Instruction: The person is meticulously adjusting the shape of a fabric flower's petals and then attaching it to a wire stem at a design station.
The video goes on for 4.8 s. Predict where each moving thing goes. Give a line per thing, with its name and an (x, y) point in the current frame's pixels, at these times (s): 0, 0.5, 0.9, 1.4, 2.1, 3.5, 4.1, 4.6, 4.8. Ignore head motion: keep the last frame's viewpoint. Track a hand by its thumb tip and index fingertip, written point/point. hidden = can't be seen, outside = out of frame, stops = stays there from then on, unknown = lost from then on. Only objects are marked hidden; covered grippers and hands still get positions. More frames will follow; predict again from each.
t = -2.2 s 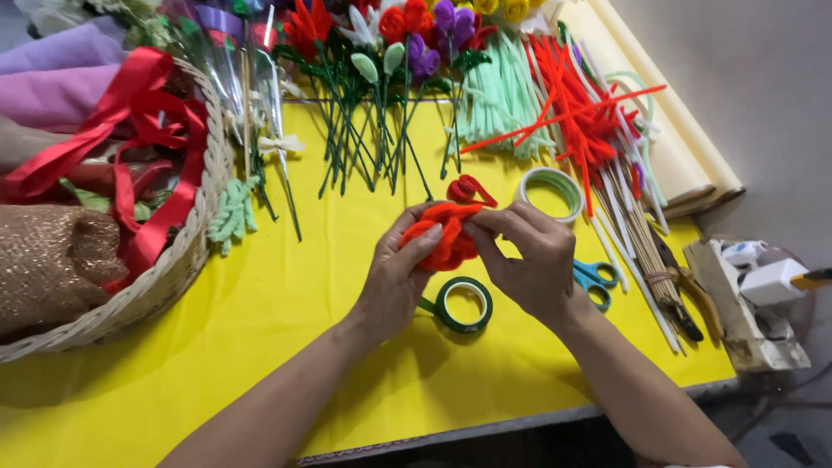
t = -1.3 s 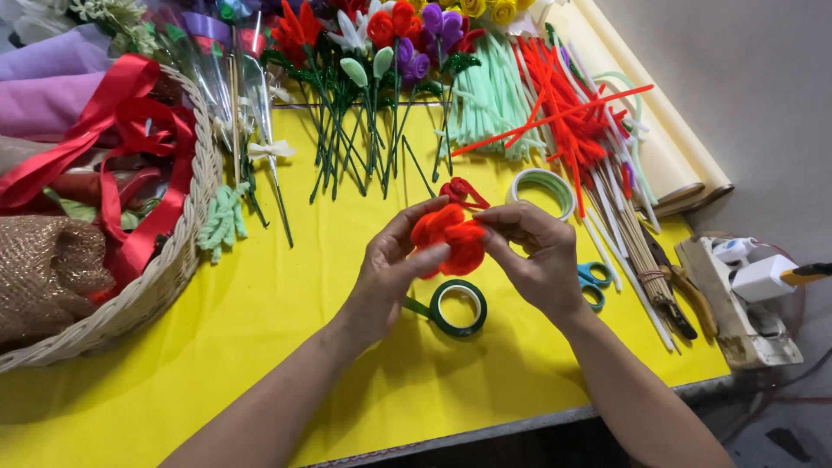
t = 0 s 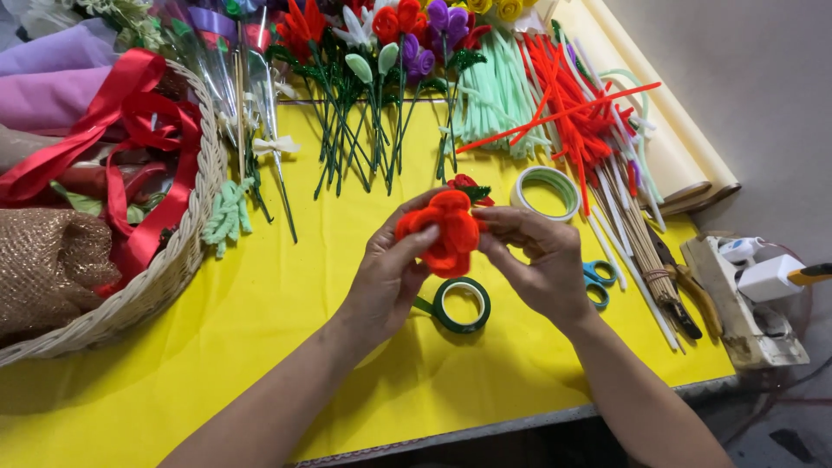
red pipe-cleaner rose with green stem: (442, 233) (448, 245) (447, 253) (445, 254) (455, 226) (453, 220) (450, 227) stops
left hand: (440, 226)/(444, 188) (457, 250)/(450, 212) (457, 249)/(455, 222) (455, 248)/(454, 224) (428, 224)/(450, 195) (409, 207)/(443, 187) (419, 214)/(444, 191) (436, 223)/(454, 199) (435, 226)/(454, 205)
right hand: (479, 240)/(476, 209) (488, 239)/(486, 215) (475, 248)/(473, 240) (470, 240)/(472, 243) (467, 256)/(475, 209) (481, 249)/(497, 208) (464, 257)/(476, 212) (477, 247)/(463, 232) (475, 249)/(460, 235)

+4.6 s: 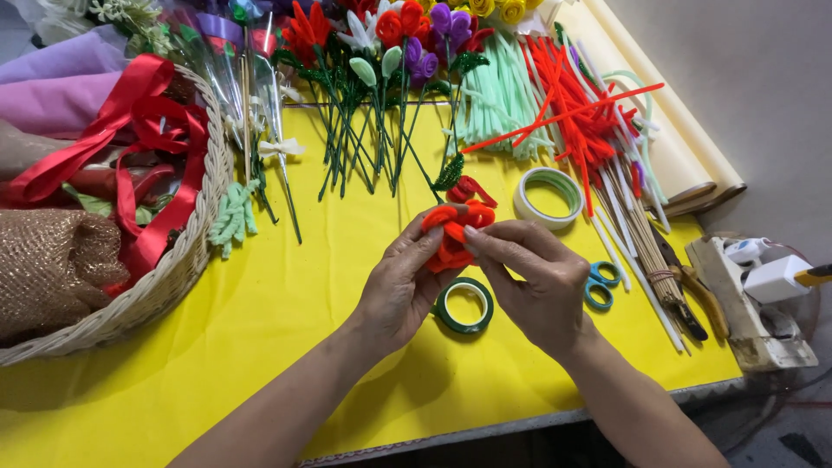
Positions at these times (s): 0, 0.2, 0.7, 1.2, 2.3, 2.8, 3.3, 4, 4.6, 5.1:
red pipe-cleaner rose with green stem: (454, 234) (453, 234) (451, 233) (449, 207) (469, 208) (454, 227) (461, 242) (444, 233) (455, 249) (458, 195)
left hand: (438, 224)/(457, 201) (438, 228)/(456, 206) (438, 229)/(455, 207) (416, 202)/(433, 172) (447, 232)/(446, 186) (417, 215)/(447, 201) (464, 246)/(475, 224) (443, 226)/(456, 212) (432, 211)/(476, 223) (382, 162)/(469, 181)
right hand: (479, 249)/(465, 233) (478, 250)/(462, 236) (473, 251)/(454, 240) (504, 230)/(513, 195) (498, 240)/(515, 203) (524, 231)/(523, 193) (497, 235)/(502, 212) (482, 259)/(500, 214) (490, 251)/(490, 234) (467, 200)/(463, 180)

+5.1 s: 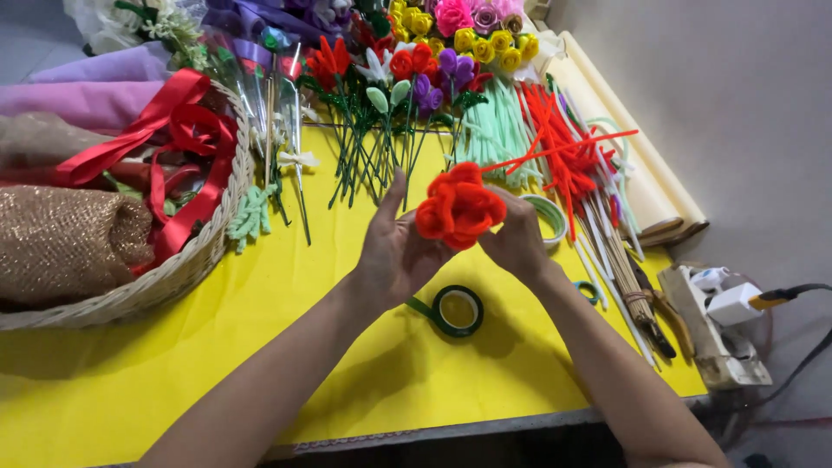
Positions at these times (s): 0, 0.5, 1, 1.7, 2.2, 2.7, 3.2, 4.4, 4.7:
red pipe-cleaner rose with green stem: (460, 207) (529, 129) (503, 97) (533, 83) (497, 85) (490, 215) (473, 203) (431, 240) (432, 243)
left hand: (398, 169)/(471, 193) (346, 120)/(404, 137) (337, 168)/(362, 166) (440, 217)/(422, 168) (417, 206)/(425, 195) (396, 214)/(394, 177) (388, 215)/(391, 182) (448, 239)/(449, 208) (449, 233)/(452, 211)
right hand: (467, 214)/(464, 195) (473, 150)/(474, 144) (468, 118)/(478, 119) (460, 152)/(464, 166) (429, 199)/(433, 186) (459, 171)/(455, 173) (464, 181)/(470, 171) (465, 205)/(460, 182) (456, 221)/(453, 213)

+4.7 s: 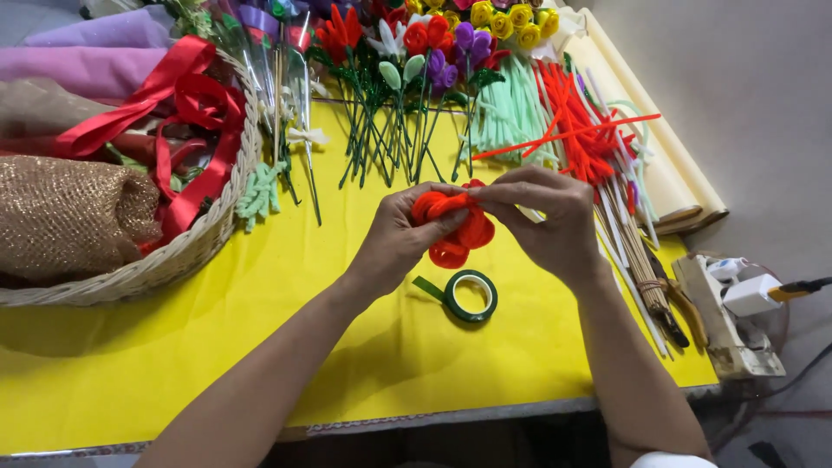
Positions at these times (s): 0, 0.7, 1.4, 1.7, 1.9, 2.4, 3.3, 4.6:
red pipe-cleaner rose with green stem: (451, 225) (451, 216) (451, 220) (449, 216) (450, 214) (452, 205) (466, 208) (474, 198)
left hand: (469, 215)/(472, 193) (463, 205)/(462, 183) (463, 207)/(465, 189) (454, 203)/(456, 184) (458, 211)/(458, 187) (452, 198)/(453, 169) (447, 224)/(458, 168) (477, 240)/(473, 161)
right hand: (477, 203)/(475, 194) (482, 218)/(489, 195) (487, 211)/(477, 200) (480, 214)/(475, 199) (479, 214)/(482, 198) (507, 200)/(499, 185) (492, 236)/(477, 227) (517, 221)/(522, 194)

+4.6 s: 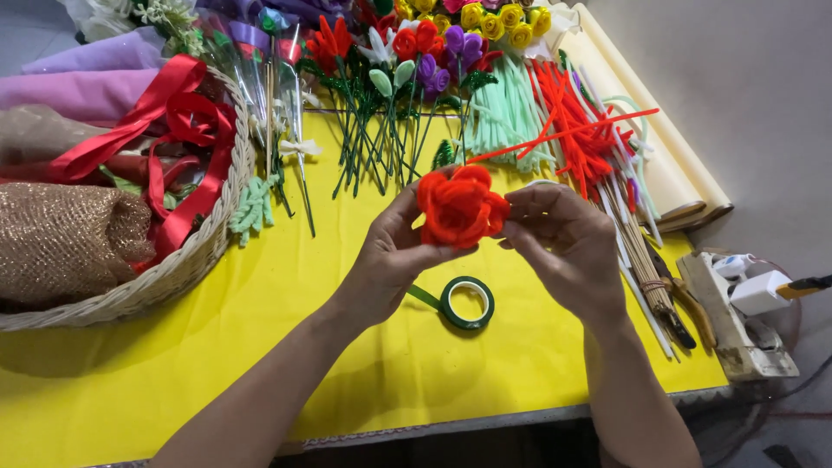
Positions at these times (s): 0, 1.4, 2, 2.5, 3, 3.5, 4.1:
red pipe-cleaner rose with green stem: (460, 205) (454, 223) (451, 207) (462, 206) (450, 227) (441, 234) (459, 204)
left hand: (464, 249)/(457, 168) (479, 243)/(470, 210) (378, 182)/(445, 164) (430, 205)/(439, 171) (466, 247)/(458, 197) (456, 239)/(451, 205) (477, 242)/(472, 175)
right hand: (505, 227)/(509, 199) (497, 232)/(483, 225) (497, 230)/(512, 180) (520, 210)/(525, 175) (490, 228)/(494, 199) (485, 232)/(487, 217) (483, 224)/(496, 188)

